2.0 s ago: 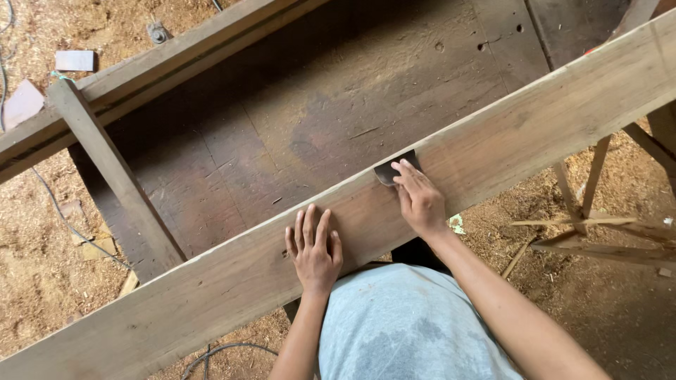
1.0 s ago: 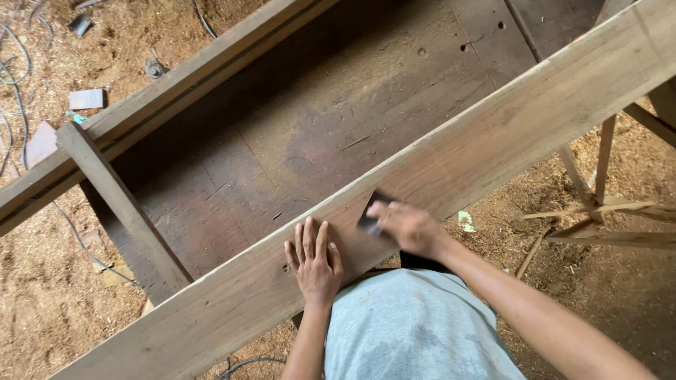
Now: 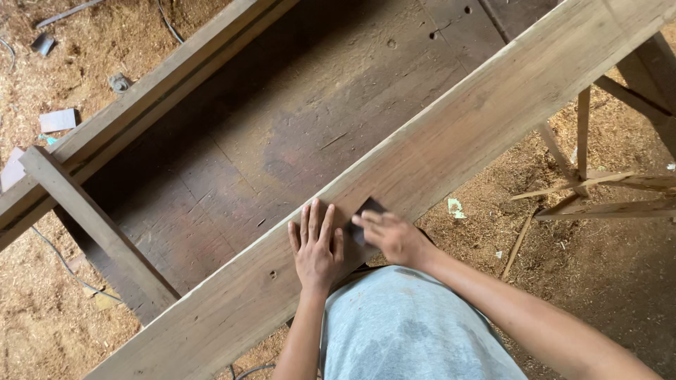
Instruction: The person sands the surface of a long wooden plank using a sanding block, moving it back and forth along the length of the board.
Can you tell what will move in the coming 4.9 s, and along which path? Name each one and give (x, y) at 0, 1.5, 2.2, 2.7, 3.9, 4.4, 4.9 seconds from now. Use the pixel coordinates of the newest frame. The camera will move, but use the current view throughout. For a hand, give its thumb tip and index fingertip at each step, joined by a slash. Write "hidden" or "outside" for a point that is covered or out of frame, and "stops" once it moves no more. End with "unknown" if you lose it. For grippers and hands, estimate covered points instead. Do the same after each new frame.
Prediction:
dark sandpaper piece: (365, 221) (358, 207) (403, 154) (379, 171) (408, 144) (412, 142) (388, 171)
right hand: (379, 213)/(369, 209) (369, 197)/(359, 192) (393, 166)/(391, 158) (360, 188)/(363, 188) (386, 158)/(385, 162) (393, 153)/(391, 163) (381, 178)/(382, 186)

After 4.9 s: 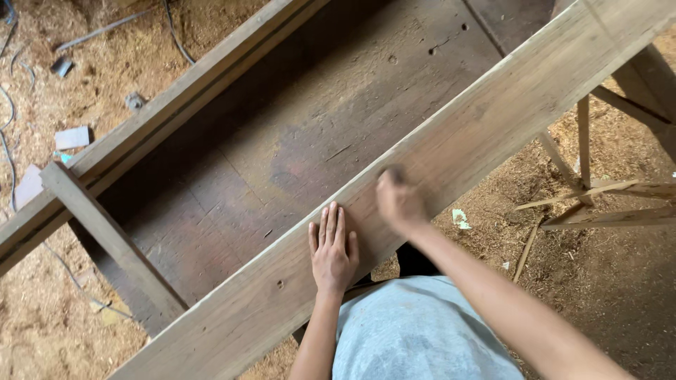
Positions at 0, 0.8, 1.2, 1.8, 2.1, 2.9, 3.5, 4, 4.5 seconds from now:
dark sandpaper piece: (392, 175) (432, 171) (435, 168) (390, 212) (401, 196) (388, 172) (382, 173) (426, 133) (464, 119)
left hand: (351, 232)/(338, 208) (350, 236)/(337, 211) (349, 238)/(337, 211) (350, 237)/(338, 212) (351, 239)/(339, 212) (358, 226)/(346, 202) (370, 222)/(357, 195) (376, 216)/(356, 190) (407, 203)/(394, 174)
right hand: (385, 182)/(386, 191) (409, 183)/(409, 191) (415, 179)/(416, 185) (397, 203)/(400, 211) (388, 205)/(392, 217) (375, 186)/(377, 191) (384, 174)/(386, 189) (414, 150)/(413, 159) (450, 132)/(444, 139)

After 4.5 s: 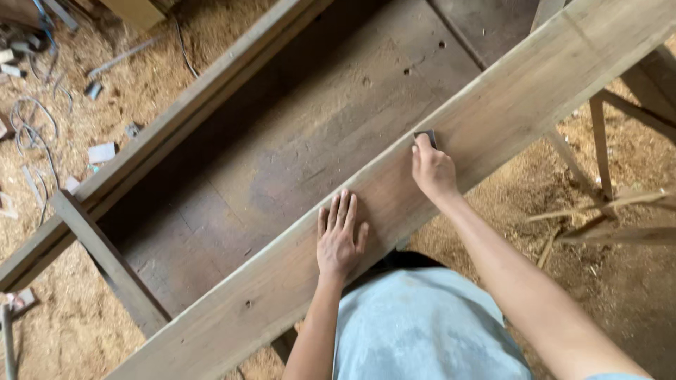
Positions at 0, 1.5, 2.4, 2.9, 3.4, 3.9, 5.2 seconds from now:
dark sandpaper piece: (425, 140) (397, 202) (434, 184) (426, 199) (399, 224) (407, 187) (435, 104)
left hand: (365, 226)/(351, 197) (359, 219)/(348, 190) (358, 218)/(346, 191) (361, 225)/(349, 193) (360, 227)/(349, 196) (357, 225)/(349, 197) (395, 190)/(383, 158)
right hand: (408, 155)/(408, 160) (394, 203)/(396, 212) (415, 199)/(416, 208) (420, 209)/(417, 216) (401, 226)/(403, 233) (388, 202)/(387, 202) (416, 128)/(418, 125)

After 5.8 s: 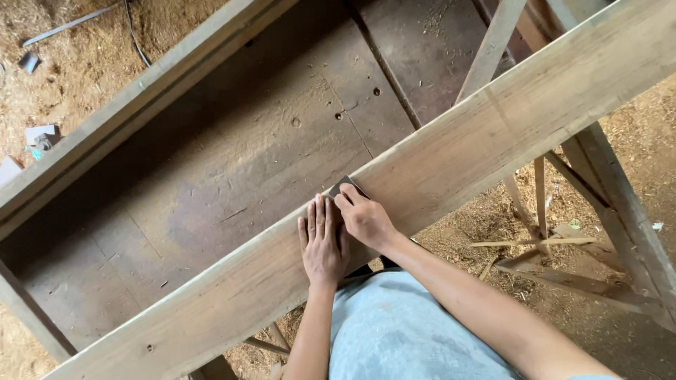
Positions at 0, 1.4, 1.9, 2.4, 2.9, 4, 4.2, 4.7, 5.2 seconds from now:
dark sandpaper piece: (344, 193) (409, 156) (414, 154) (371, 178) (366, 185) (379, 192) (410, 166) (403, 178) (376, 213)
left hand: (343, 229)/(326, 202) (350, 220)/(336, 197) (346, 217)/(335, 199) (344, 216)/(332, 197) (345, 215)/(333, 195) (358, 226)/(346, 199) (360, 228)/(348, 200) (355, 232)/(345, 203) (352, 233)/(347, 203)
right hand: (356, 193)/(355, 196) (399, 175)/(394, 173) (399, 170)/(393, 165) (386, 180)/(378, 177) (381, 190)/(373, 186) (392, 201)/(380, 194) (400, 188)/(391, 176) (400, 193)/(391, 192) (390, 216)/(374, 206)

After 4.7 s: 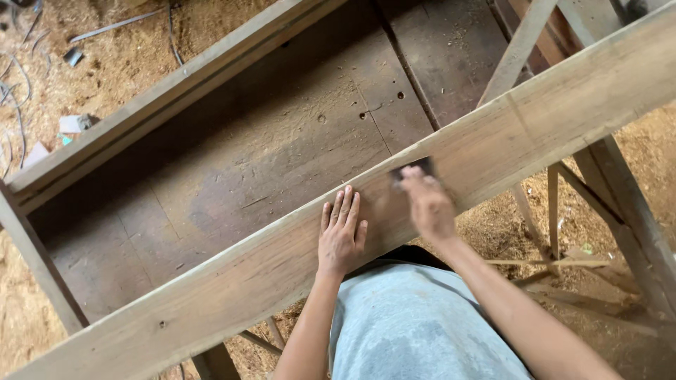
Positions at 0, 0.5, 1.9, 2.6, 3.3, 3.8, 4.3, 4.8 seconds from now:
dark sandpaper piece: (412, 174) (384, 205) (479, 185) (446, 206) (454, 191) (420, 175) (414, 145) (431, 146)
left hand: (362, 223)/(354, 194) (358, 224)/(356, 195) (389, 222)/(388, 189) (400, 241)/(391, 193) (389, 225)/(391, 195) (400, 205)/(395, 177) (399, 176)/(393, 166) (406, 167)/(399, 164)
right hand: (408, 188)/(399, 187) (397, 209)/(382, 199) (448, 200)/(447, 203) (438, 213)/(442, 216) (438, 205)/(441, 201) (434, 181)/(427, 177) (436, 159)/(424, 152) (449, 154)/(433, 152)

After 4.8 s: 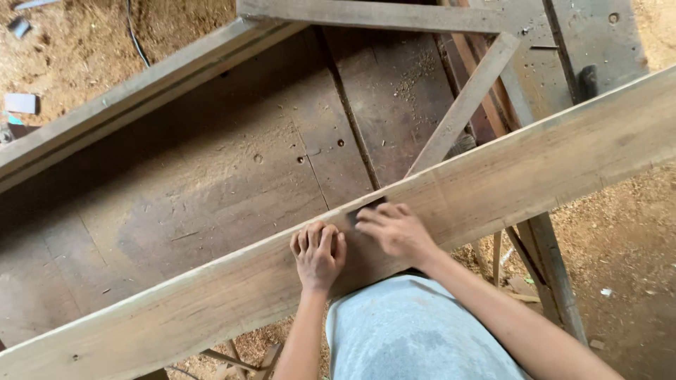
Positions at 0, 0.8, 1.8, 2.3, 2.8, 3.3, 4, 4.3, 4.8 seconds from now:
dark sandpaper piece: (368, 213) (366, 210) (391, 194) (369, 215) (355, 233) (373, 218) (371, 231) (414, 208) (382, 243)
left hand: (340, 234)/(333, 230) (335, 236)/(328, 231) (334, 235)/(327, 229) (332, 235)/(326, 233) (332, 238)/(325, 234) (332, 241)/(325, 235) (331, 242)/(325, 237) (329, 242)/(323, 238) (349, 256)/(346, 231)
right hand: (384, 224)/(369, 220) (378, 222)/(375, 214) (382, 215)/(376, 204) (371, 228)/(367, 222) (368, 235)/(365, 233) (377, 231)/(376, 232) (383, 242)/(382, 239) (402, 222)/(403, 217) (394, 249)/(393, 240)

